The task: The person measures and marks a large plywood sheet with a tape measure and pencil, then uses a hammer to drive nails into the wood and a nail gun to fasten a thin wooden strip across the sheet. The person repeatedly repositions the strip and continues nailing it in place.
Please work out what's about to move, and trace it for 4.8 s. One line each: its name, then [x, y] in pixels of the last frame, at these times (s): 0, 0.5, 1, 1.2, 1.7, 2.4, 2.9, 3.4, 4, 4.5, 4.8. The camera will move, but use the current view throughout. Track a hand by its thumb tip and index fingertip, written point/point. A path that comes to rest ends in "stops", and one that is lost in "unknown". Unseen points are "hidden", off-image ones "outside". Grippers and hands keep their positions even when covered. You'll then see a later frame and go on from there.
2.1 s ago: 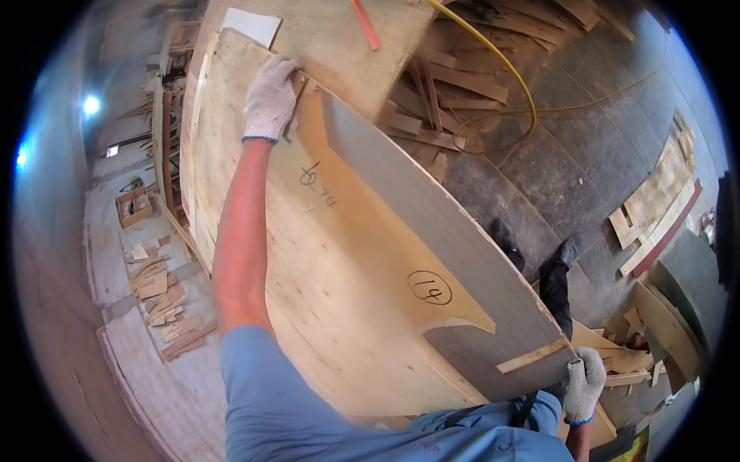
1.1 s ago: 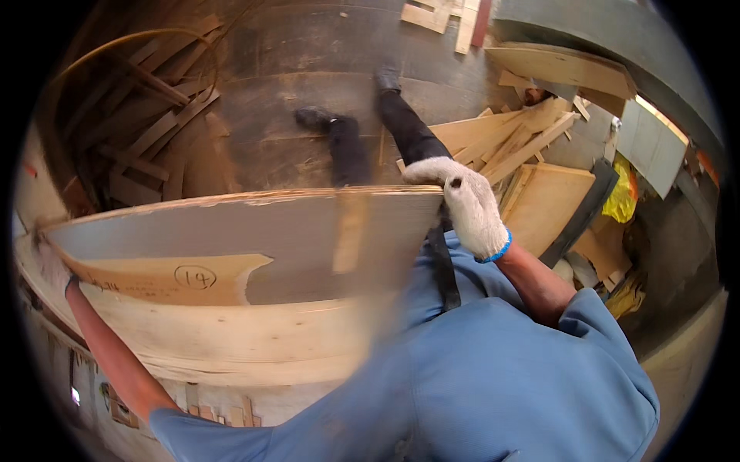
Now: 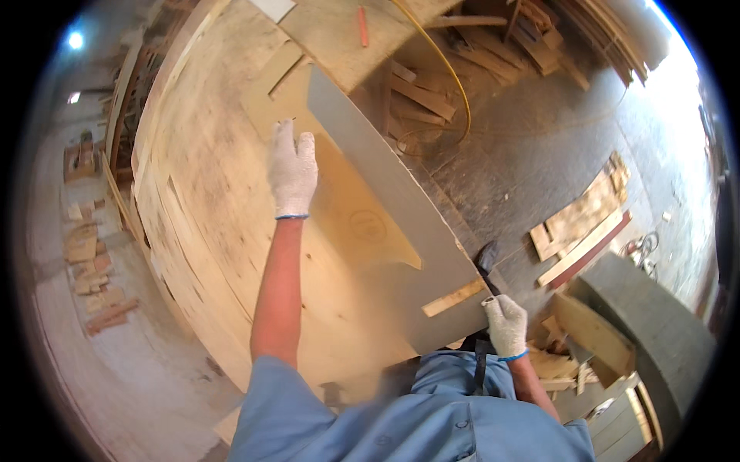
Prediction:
tan and gray template board marked 14: [361, 202] [362, 195] [355, 176] [345, 160] [345, 179] [345, 179] [345, 179] [345, 179] [357, 195] [372, 156] [421, 21]
yellow tape measure: hidden outside outside outside hidden hidden [499, 210] [511, 203] [378, 310] [423, 269] [421, 222]
red carpenter pencil: [363, 27] [363, 27] [363, 27] [363, 27] [363, 27] [363, 27] [385, 57] [419, 79] [446, 178] [455, 131] outside
left hand: [304, 136]/[287, 124] [316, 142]/[294, 137] [325, 144]/[299, 136] [322, 148]/[301, 140] [319, 155]/[299, 151] [466, 144]/[477, 105] [465, 243]/[463, 212] [480, 215]/[478, 193] [374, 307]/[362, 303] [407, 264]/[402, 247] [384, 232]/[393, 192]
right hand: [490, 303]/[486, 306] [514, 238]/[518, 231] [403, 66]/[398, 54] [418, 42]/[413, 32] outside [486, 81]/[471, 87] [391, 58]/[384, 47] [430, 95]/[426, 93] [449, 196]/[451, 202] [451, 145]/[456, 148] [485, 2]/[486, 6]

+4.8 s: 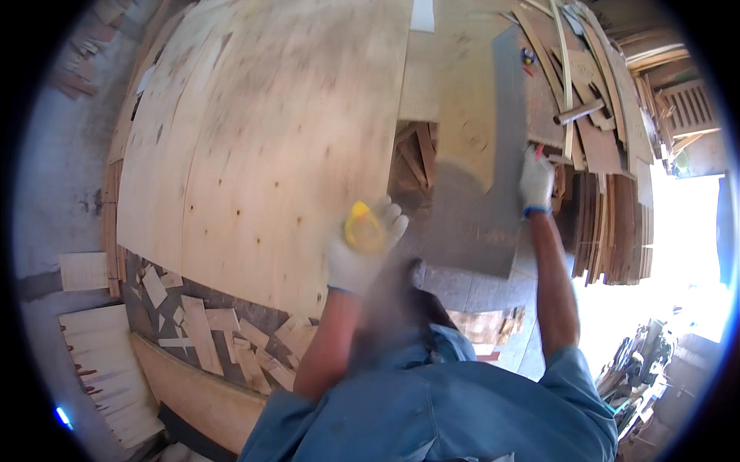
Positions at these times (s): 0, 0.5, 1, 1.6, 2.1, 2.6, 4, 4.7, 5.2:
tan and gray template board marked 14: [480, 127] [466, 197] stops
yellow tape measure: [364, 229] [384, 246] [315, 268] [326, 176] [384, 164] [381, 177] [393, 58] [398, 53] [399, 53]
red carpenter pencil: [539, 151] [405, 248] [343, 297] [355, 344] [367, 336] [369, 340] [380, 185] [400, 166] [391, 167]
left hand: [346, 214]/[371, 198] [377, 245]/[388, 220] [313, 272]/[326, 264] [329, 190]/[329, 185] [386, 182]/[387, 176] [383, 188]/[382, 181] [395, 62]/[396, 54] stops
right hand: [524, 155]/[523, 156] [394, 247]/[391, 255] [332, 295]/[333, 304] [349, 328]/[343, 329] [362, 321]/[356, 321] [366, 328]/[358, 329] [383, 189]/[374, 195] [412, 177]/[391, 180] [400, 177]/[386, 181]

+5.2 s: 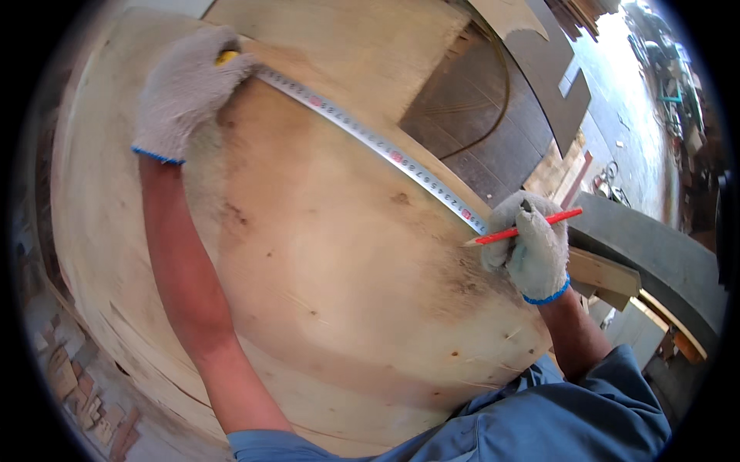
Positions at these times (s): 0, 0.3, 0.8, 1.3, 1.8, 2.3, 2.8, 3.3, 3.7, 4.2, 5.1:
yellow tape measure: [228, 57] [234, 55] [239, 51] [227, 53] [220, 59] [220, 88] [229, 86] [226, 70] [197, 56] [192, 43] [194, 40]
red carpenter pencil: [524, 228] [526, 228] [574, 201] [601, 203] [620, 205] [595, 86] outside outside outside outside [221, 1]
left hand: [250, 57]/[231, 53] [253, 59]/[232, 50] [259, 59]/[240, 49] [224, 65]/[219, 67] [220, 72]/[214, 79] [221, 98]/[214, 105] [227, 102]/[218, 108] [221, 84]/[211, 88] [206, 64]/[197, 67] [193, 44]/[191, 36] [182, 50]/[181, 58]
right hand: [521, 208]/[501, 228] [518, 211]/[499, 227] [572, 182]/[548, 187] [516, 268]/[506, 258] [602, 207]/[586, 202] [579, 99]/[562, 106] outside/[464, 10] outside outside outside/[230, 8] [217, 25]/[226, 31]

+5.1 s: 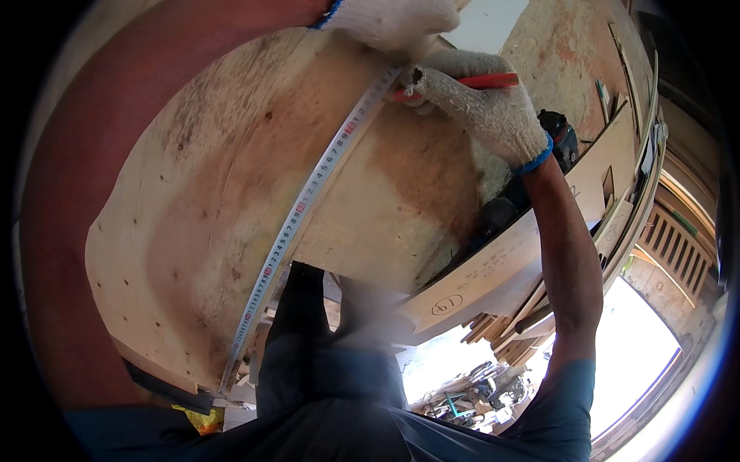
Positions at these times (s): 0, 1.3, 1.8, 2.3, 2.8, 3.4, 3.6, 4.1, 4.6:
yellow tape measure: [410, 49] [389, 24] [276, 20] [272, 21] [274, 18] [276, 17] [276, 16] [395, 48] [403, 55]
red carpenter pencil: [457, 85] [443, 80] [449, 88] [441, 86] [443, 90] [454, 101] [447, 94] [476, 125] [476, 126]
left hand: [399, 36]/[393, 26] [445, 62]/[373, 27] [288, 16]/[285, 9] [276, 21]/[292, 5] [274, 14]/[284, 3] [272, 17]/[277, 9] [273, 17]/[277, 10] [370, 33]/[366, 21] [391, 41]/[383, 25]
right hand: [421, 83]/[413, 84] [412, 91]/[406, 70] [414, 97]/[405, 79] [414, 96]/[398, 79] [420, 97]/[404, 79] [420, 98]/[411, 82] [420, 100]/[414, 83] [454, 122]/[447, 119] [453, 113]/[447, 120]

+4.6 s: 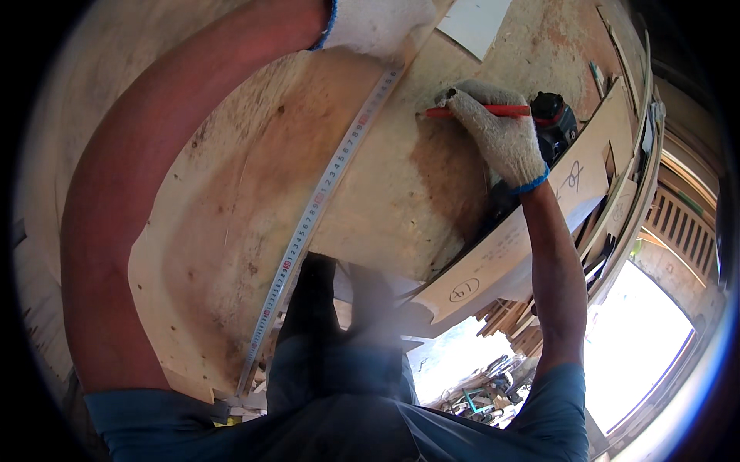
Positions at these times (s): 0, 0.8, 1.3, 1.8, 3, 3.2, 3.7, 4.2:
yellow tape measure: [402, 49] [183, 347] [248, 400] [212, 367] [41, 240] [35, 241] hidden hidden
red carpenter pencil: [476, 111] [364, 318] [323, 364] [172, 361] [99, 292] [103, 292] [46, 266] hidden
large plywood sheet: [202, 156] [202, 156] [202, 156] [202, 156] [153, 94] [157, 106] [142, 81] [142, 81]
left hand: [391, 37]/[382, 23] [185, 351]/[180, 347] [239, 390]/[246, 390] [200, 353]/[204, 351] [31, 223]/[37, 220] [29, 222]/[34, 224] [26, 251]/[30, 247] unknown
right hand: [454, 99]/[449, 108] [343, 315]/[340, 317] [309, 360]/[311, 361] [161, 355]/[170, 357] [96, 279]/[95, 283] [103, 284]/[100, 285] [43, 261]/[45, 259] unknown

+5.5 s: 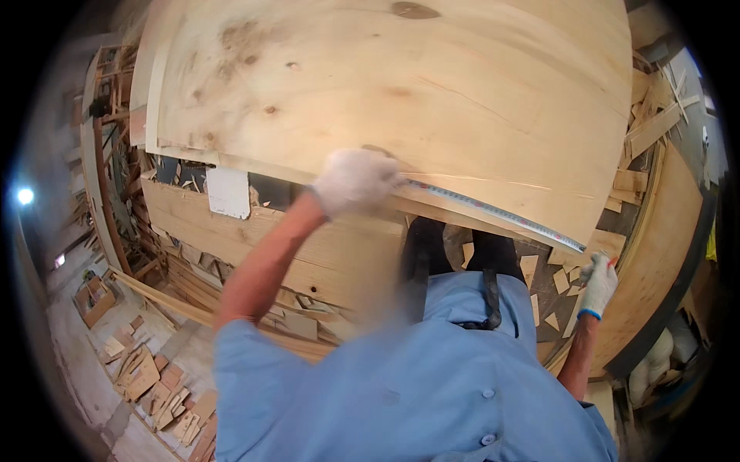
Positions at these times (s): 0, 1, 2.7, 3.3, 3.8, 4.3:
yellow tape measure: [399, 179] [274, 148] [241, 144] stops
red carpenter pencil: [610, 263] [370, 156] [281, 133] stops
left hand: [399, 178]/[384, 178] [269, 146]/[258, 149] [236, 141]/[229, 145] [236, 141]/[236, 143] [236, 141]/[227, 148] [235, 143]/[225, 149]
right hand: [602, 251]/[591, 256] [359, 141]/[352, 154] [263, 131]/[268, 136] stops

